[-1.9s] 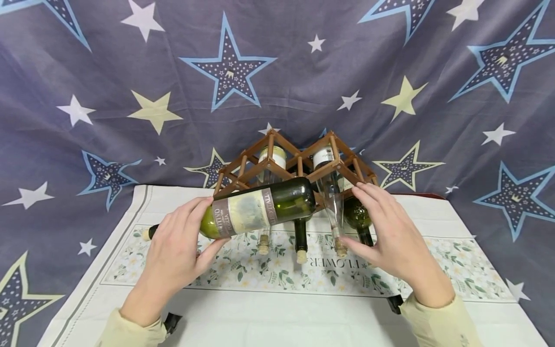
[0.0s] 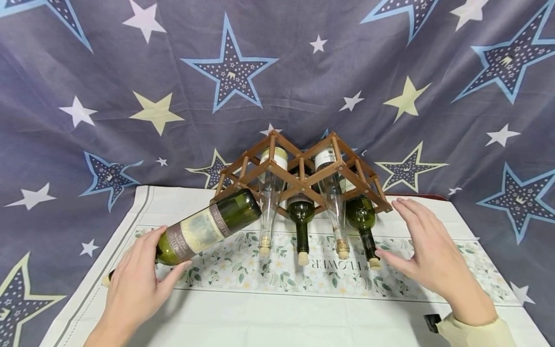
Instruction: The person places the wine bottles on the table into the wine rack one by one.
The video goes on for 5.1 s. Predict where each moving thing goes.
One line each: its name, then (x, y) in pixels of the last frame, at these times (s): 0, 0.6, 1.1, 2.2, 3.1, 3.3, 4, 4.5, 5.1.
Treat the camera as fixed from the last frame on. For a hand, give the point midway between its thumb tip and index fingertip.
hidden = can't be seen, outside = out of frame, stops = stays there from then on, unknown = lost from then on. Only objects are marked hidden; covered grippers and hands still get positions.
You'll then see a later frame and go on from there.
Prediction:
green wine bottle with cream and brown label: (199, 232) (200, 238) (203, 241) (207, 234) (215, 233) (216, 233) (220, 234) (225, 233) (231, 229)
left hand: (172, 244) (174, 250) (179, 252) (184, 248) (193, 247) (196, 249) (202, 253) (205, 254) (211, 253)
right hand: (377, 227) (383, 230) (384, 234) stops

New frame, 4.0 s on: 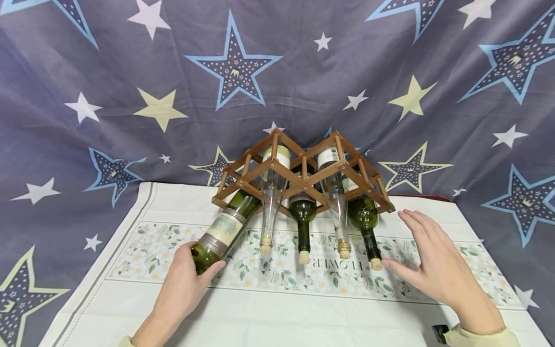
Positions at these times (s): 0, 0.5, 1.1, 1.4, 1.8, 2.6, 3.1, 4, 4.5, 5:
green wine bottle with cream and brown label: (222, 231) (226, 231) (233, 227) (236, 224) (238, 221) (241, 214) (241, 212) (242, 210) (243, 207) (243, 205)
left hand: (203, 250) (206, 251) (213, 251) (216, 248) (219, 244) (224, 236) (225, 233) (226, 228) (227, 225) (228, 222)

